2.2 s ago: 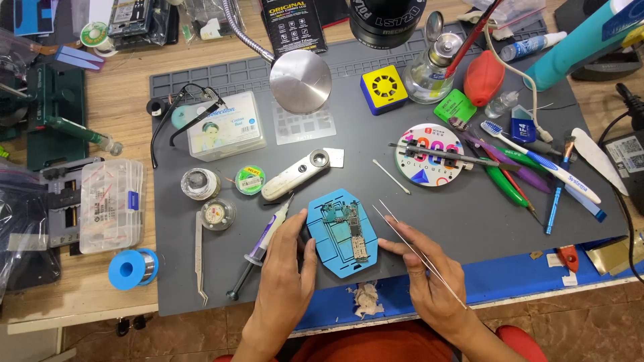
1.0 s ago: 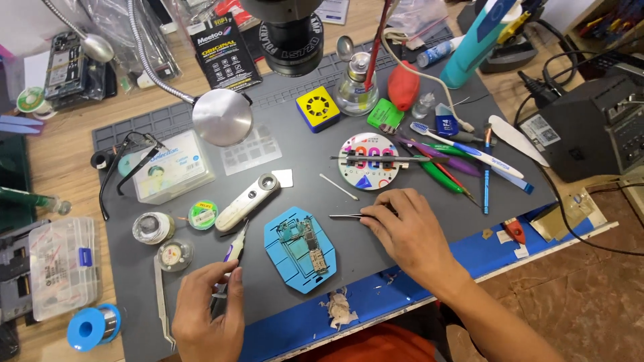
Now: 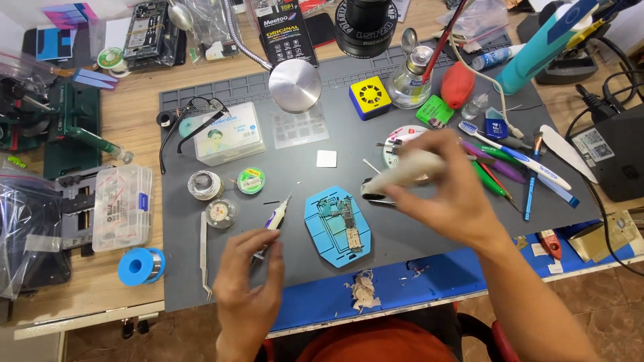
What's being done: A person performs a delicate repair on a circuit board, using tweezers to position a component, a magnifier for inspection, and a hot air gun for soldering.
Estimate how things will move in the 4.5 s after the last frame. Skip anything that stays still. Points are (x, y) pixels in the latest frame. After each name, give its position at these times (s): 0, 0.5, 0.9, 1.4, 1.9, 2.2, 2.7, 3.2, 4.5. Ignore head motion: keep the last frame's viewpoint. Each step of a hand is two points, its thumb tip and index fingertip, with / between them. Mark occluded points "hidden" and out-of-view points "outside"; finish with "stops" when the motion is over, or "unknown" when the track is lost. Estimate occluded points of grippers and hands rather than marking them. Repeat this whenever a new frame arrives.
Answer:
white handheld magnifier: (404, 175) (426, 198) (385, 222) (377, 217) (377, 216) (376, 216) (375, 215) (371, 214) (368, 215)
blue holder with circuit board: (337, 226) (348, 216) (344, 208) (338, 205) (338, 204) (338, 204) (338, 204) (336, 202) (334, 199)
left hand: (278, 248)/(275, 234) (343, 254)/(322, 214) (341, 250)/(323, 211) (349, 251)/(342, 216) (351, 252)/(342, 215) (352, 252)/(342, 215) stops
right hand: (387, 192)/(409, 151) (426, 213)/(414, 194) (371, 251)/(382, 213) (371, 238)/(370, 209) (372, 237)/(370, 208) (371, 236)/(372, 207) (370, 236)/(370, 205) stops

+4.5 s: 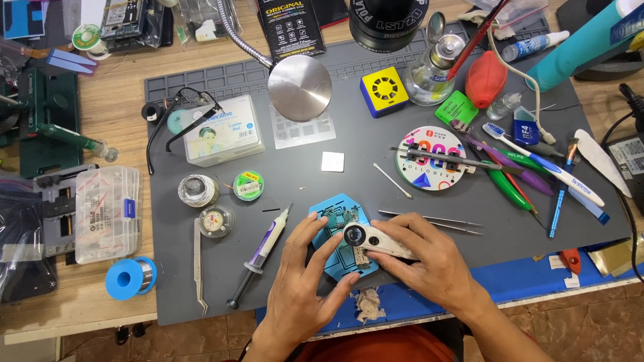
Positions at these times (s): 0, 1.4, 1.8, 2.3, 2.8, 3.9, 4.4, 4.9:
white handheld magnifier: (378, 241) (385, 241) (401, 231) (413, 230) (408, 243) (386, 256) stops
left hand: (355, 273)/(342, 233) (363, 277)/(347, 232) (377, 285)/(328, 225) (367, 262)/(331, 211) (363, 265)/(321, 209) (352, 264)/(335, 211) stops
right hand: (373, 255)/(374, 221) (380, 254)/(381, 218) (397, 247)/(401, 219) (408, 244)/(410, 212) (405, 258)/(408, 225) (384, 268)/(384, 238) (384, 270)/(384, 239) (385, 271)/(382, 243)

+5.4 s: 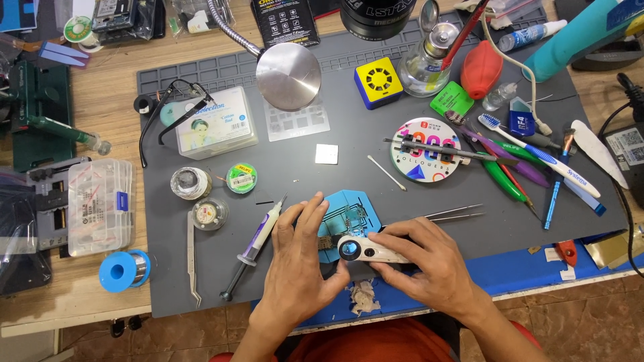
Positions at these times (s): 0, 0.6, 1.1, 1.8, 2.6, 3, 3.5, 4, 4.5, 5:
white handheld magnifier: (374, 250) (426, 207) (431, 182) (399, 245) (419, 227) (416, 227) (427, 213) (368, 238) stops
blue holder with circuit board: (342, 226) (342, 226) (341, 227) (336, 224) (342, 216) (353, 200) (350, 208) stops
left hand: (344, 258)/(326, 203) (347, 258)/(328, 204) (347, 259)/(323, 205) (342, 255)/(328, 204) (344, 270)/(306, 221) (377, 251)/(319, 191) (358, 257)/(317, 185) (355, 259)/(321, 189) stops
right hand: (374, 262)/(371, 234) (422, 223)/(434, 192) (429, 198)/(437, 160) (392, 258)/(399, 226) (414, 245)/(421, 209) (411, 243)/(418, 213) (421, 227)/(433, 198) (366, 250)/(368, 221) stops

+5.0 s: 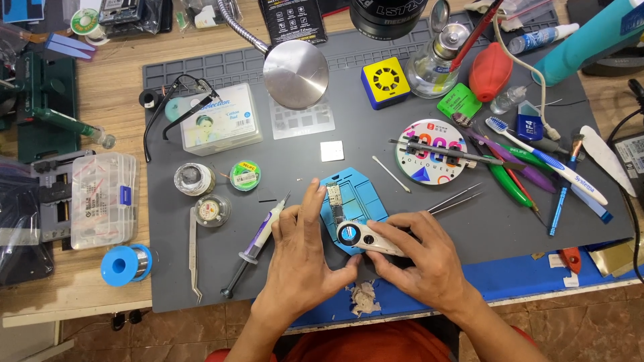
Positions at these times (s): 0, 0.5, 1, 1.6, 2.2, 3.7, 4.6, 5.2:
white handheld magnifier: (371, 239) (371, 239) (371, 237) (371, 236) (376, 234) (442, 234) (392, 256) (304, 236)
blue holder with circuit board: (352, 210) (352, 209) (352, 210) (353, 210) (353, 211) (346, 213) (346, 222) (346, 222)
left hand: (357, 260)/(325, 190) (357, 260)/(325, 190) (357, 259)/(325, 191) (357, 259)/(325, 191) (357, 260)/(325, 188) (359, 242)/(328, 170) (380, 297)/(371, 262) (317, 257)/(321, 230)
right hand: (370, 250)/(374, 221) (370, 250)/(372, 221) (370, 249)/(373, 219) (369, 247)/(373, 217) (373, 245)/(379, 217) (437, 249)/(446, 217) (379, 270)/(412, 242) (399, 262)/(398, 239)

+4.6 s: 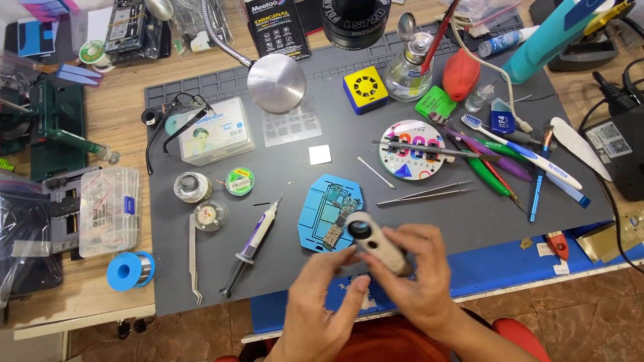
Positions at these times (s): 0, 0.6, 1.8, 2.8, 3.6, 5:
straight metal tweezers: (424, 194) (424, 194) (428, 195) (414, 184) (413, 193) (409, 198)
white handheld magnifier: (376, 244) (293, 229) (328, 222) stops
left hand: (364, 280)/(356, 250) (305, 248)/(308, 224) (325, 233)/(326, 208) (324, 231)/(322, 201) stops
right hand: (366, 260)/(393, 230) (382, 249)/(380, 228) (435, 203)/(435, 190) (399, 191)/(409, 181) (392, 199)/(407, 190) (388, 204)/(403, 196)

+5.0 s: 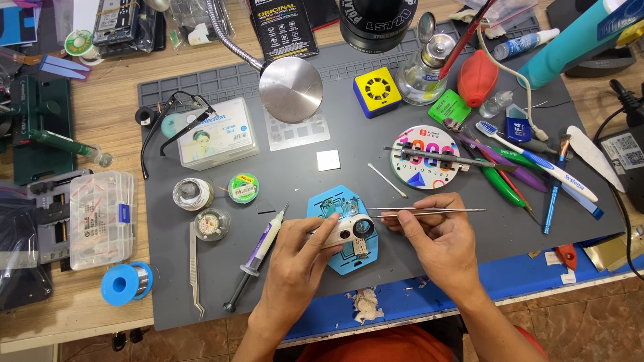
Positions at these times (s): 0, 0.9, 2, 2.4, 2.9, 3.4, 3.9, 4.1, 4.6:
white handheld magnifier: (340, 232) (341, 233) (341, 232) (341, 232) (339, 232) (328, 226) stops
left hand: (336, 244)/(335, 215) (335, 244)/(334, 215) (336, 244)/(335, 214) (336, 244)/(333, 215) (334, 244)/(332, 214) (324, 240)/(316, 207) (323, 240)/(315, 207) (323, 240)/(315, 207) (326, 240)/(320, 210)

